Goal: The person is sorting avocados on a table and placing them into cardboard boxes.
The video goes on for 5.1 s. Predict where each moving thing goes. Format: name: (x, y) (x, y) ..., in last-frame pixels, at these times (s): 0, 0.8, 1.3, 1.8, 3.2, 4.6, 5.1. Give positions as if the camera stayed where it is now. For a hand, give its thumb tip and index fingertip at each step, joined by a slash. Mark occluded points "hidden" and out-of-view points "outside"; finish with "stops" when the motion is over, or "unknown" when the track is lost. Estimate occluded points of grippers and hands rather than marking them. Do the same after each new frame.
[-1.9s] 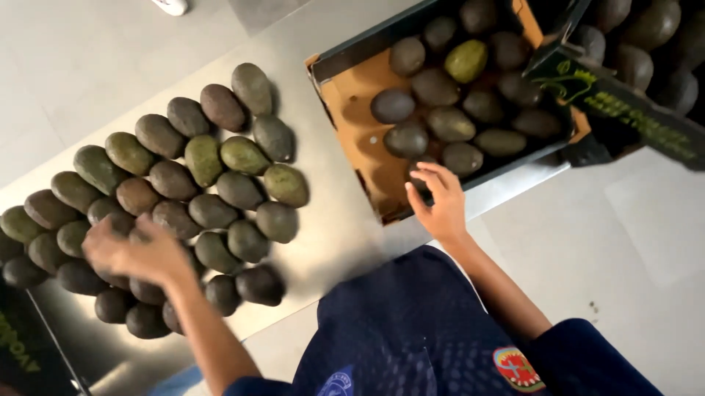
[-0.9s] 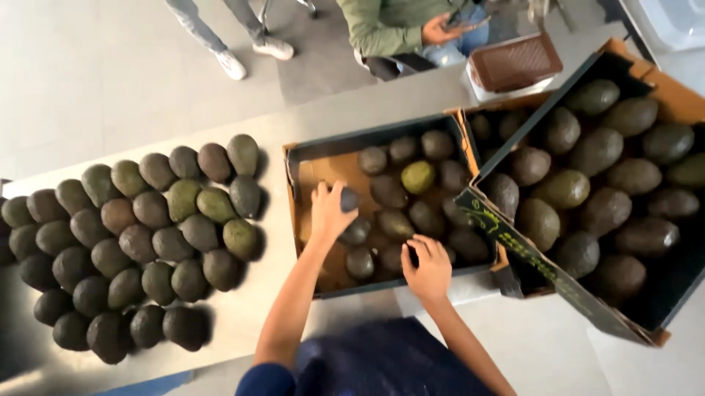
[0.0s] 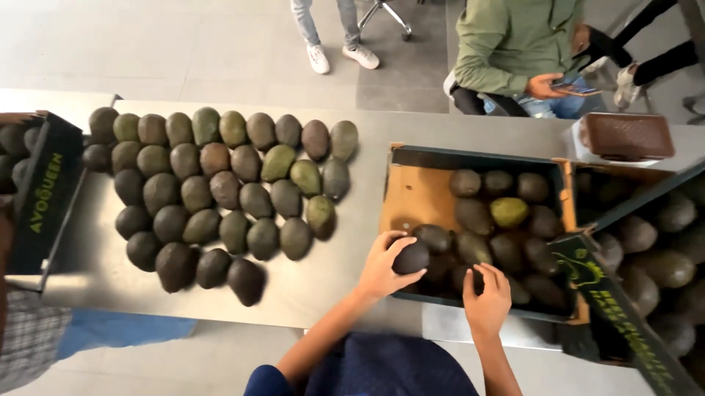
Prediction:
dark round avocado: (410, 257) (101, 224) (97, 202) (100, 201) (100, 201) hidden hidden
dark oval avocado: (465, 183) (465, 183) (465, 183) (465, 183) (465, 183) (471, 186) (422, 213)
left hand: (422, 272)/(415, 241) (106, 222)/(93, 221) (121, 200)/(87, 199) (121, 197)/(62, 196) (491, 206)/(464, 170) (480, 202)/(458, 173) (431, 218)/(406, 207)
right hand: (472, 271)/(478, 267) (390, 266)/(394, 263) (398, 270)/(398, 269) (392, 269)/(392, 270) (487, 281)/(492, 280) stops

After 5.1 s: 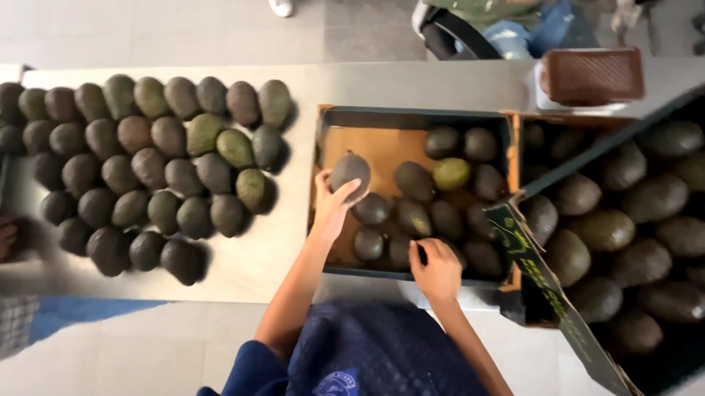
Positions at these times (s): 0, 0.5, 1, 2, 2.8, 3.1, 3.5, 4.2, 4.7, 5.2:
dark oval avocado: (350, 176) (167, 201) outside (14, 188) stops
dark green avocado: (370, 208) (370, 208) (370, 208) (370, 208) (375, 210) (373, 205) (368, 220) (402, 255) (302, 262) (206, 256)
left hand: (356, 181)/(335, 170) (165, 204)/(157, 190) (17, 175)/outside (94, 152)/(59, 131) (380, 228)/(370, 193) (381, 223)/(370, 189) (385, 232)/(359, 203) (411, 287)/(382, 247) (315, 274)/(297, 244) (221, 261)/(188, 246)
right hand: (414, 243)/(419, 245) (417, 243)/(423, 242) (423, 255)/(423, 254) (413, 249)/(415, 249) (399, 259)/(409, 240) (398, 257)/(407, 241) (400, 256)/(406, 243) (425, 240)/(408, 229) (332, 287)/(326, 245) (306, 293)/(317, 264)

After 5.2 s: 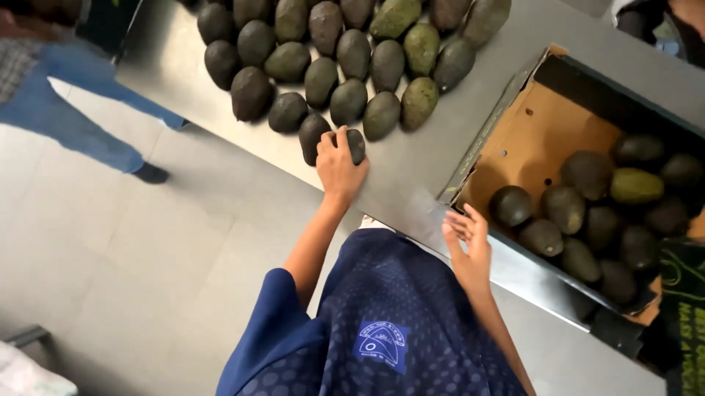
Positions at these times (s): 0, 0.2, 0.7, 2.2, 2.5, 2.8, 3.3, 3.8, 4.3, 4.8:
left hand: (364, 157)/(345, 127) (364, 157)/(350, 124) (366, 146)/(347, 120) (358, 210)/(358, 191) (211, 203)/(204, 191) (126, 112)/(116, 98) outside outside outside outside
right hand: (447, 228)/(464, 206) (454, 236)/(470, 220) (484, 239)/(498, 227) (494, 181)/(503, 176) (322, 129)/(330, 117) (248, 88)/(253, 73) (206, 32)/(217, 22) outside outside outside

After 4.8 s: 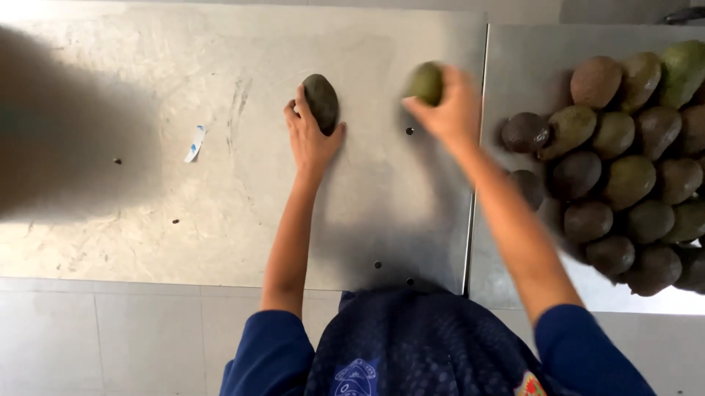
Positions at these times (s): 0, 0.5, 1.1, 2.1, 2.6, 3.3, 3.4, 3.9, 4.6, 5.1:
dark oval avocado: (525, 189) (525, 189) (525, 189) (525, 189) (525, 189) (525, 189) (525, 189) (527, 194) (369, 166) (366, 177)
bright green avocado: (426, 85) (362, 101) stops
small dark purple avocado: (525, 132) (525, 132) (529, 127) (398, 89) stops
pear-shaped olive avocado: (568, 130) (568, 130) (565, 120) (436, 106) stops
brown avocado: (596, 81) (596, 81) (596, 81) (596, 81) (591, 74) (481, 97) (484, 94) (479, 106) stops
olive green avocado: (613, 134) (613, 134) (613, 134) (613, 134) (609, 128) (520, 100) (521, 100) (524, 111) stops
purple-black avocado: (574, 175) (574, 175) (574, 175) (574, 175) (574, 175) (574, 175) (574, 175) (566, 158) (413, 167) (409, 171)
left hand: (342, 127)/(298, 86) (351, 145)/(328, 116) (506, 143)/(546, 121) (427, 99)/(431, 67) (582, 100)/(614, 89) (499, 108)/(471, 93) (498, 107)/(472, 88) (547, 201)/(500, 186) (386, 176)/(351, 158) (461, 202)/(457, 181)
right hand: (408, 100)/(434, 69) (378, 120)/(419, 75) (543, 128)/(589, 107) (536, 114)/(575, 83) (583, 143)/(636, 117) (501, 118)/(538, 81) (504, 120)/(543, 82) (541, 166)/(585, 147) (398, 187)/(429, 152) (535, 219)/(553, 197)

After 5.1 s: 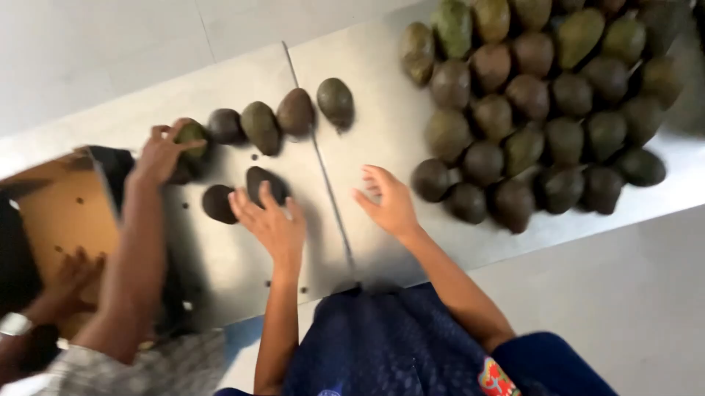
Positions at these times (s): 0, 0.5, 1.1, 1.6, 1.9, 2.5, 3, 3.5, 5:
small dark avocado: (431, 179) (433, 174) (355, 177) (288, 169) (290, 175) (298, 182) stops
large olive avocado: (447, 134) (446, 131) (404, 137) (319, 158) (323, 162) (331, 170) stops
blackish avocado: (467, 202) (467, 202) (467, 202) (467, 202) (467, 202) (465, 204) (460, 203) (411, 217) (293, 233)
dark olive avocado: (483, 162) (483, 162) (483, 162) (483, 162) (483, 162) (482, 163) (468, 162) (432, 172) (326, 220)
left hand: (288, 200)/(263, 183) (452, 179)/(415, 170) (372, 179)/(336, 174) (306, 168)/(270, 168) (311, 176)/(272, 171) (484, 216)/(442, 194) (483, 207)/(435, 192) (429, 219)/(385, 204) (346, 220)/(324, 213)
right hand: (352, 193)/(364, 168) (446, 143)/(465, 113) (397, 157)/(411, 114) (310, 177)/(319, 135) (321, 183)/(335, 133) (475, 177)/(495, 145) (462, 180)/(476, 140) (426, 190)/(437, 151) (445, 192)/(462, 157)

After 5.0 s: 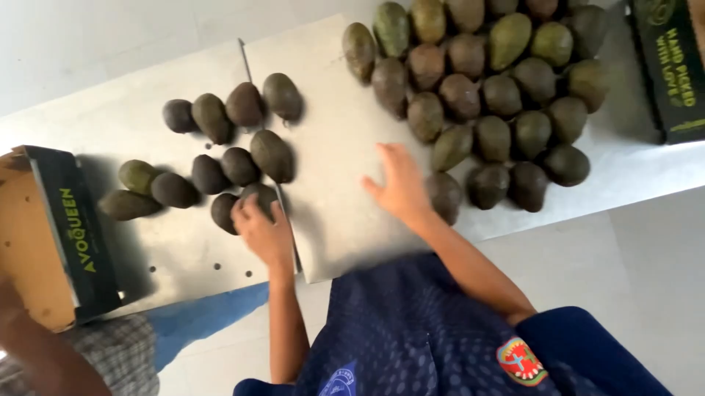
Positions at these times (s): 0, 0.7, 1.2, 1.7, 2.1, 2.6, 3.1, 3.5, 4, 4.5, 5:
large dark brown avocado: (443, 197) (450, 193) (423, 193) (308, 133) (307, 130) (308, 145) stops
glossy dark avocado: (487, 185) (489, 183) (486, 178) (342, 127) (336, 124) (339, 131) stops
slim green avocado: (452, 147) (452, 147) (452, 147) (452, 147) (452, 147) (455, 145) (458, 143) (455, 154) (347, 191) (292, 199) (293, 199)
dark purplish-brown avocado: (528, 186) (528, 186) (528, 186) (528, 186) (528, 186) (528, 186) (527, 185) (526, 184) (420, 190) (322, 193) (325, 200)
left hand: (276, 203)/(254, 195) (471, 203)/(432, 174) (442, 203)/(406, 176) (331, 141)/(289, 120) (328, 138)/(290, 116) (389, 148)/(366, 126) (463, 166)/(458, 128) (462, 172)/(449, 136) (365, 200)/(331, 177) (311, 207)/(275, 187) (310, 210)/(283, 192)
right hand: (364, 178)/(378, 145) (476, 195)/(502, 165) (469, 189)/(499, 160) (339, 144)/(341, 109) (333, 143)/(333, 106) (425, 154)/(439, 131) (517, 195)/(551, 171) (513, 194)/(549, 170) (407, 200)/(430, 174) (312, 205)/(332, 178) (392, 205)/(404, 180)

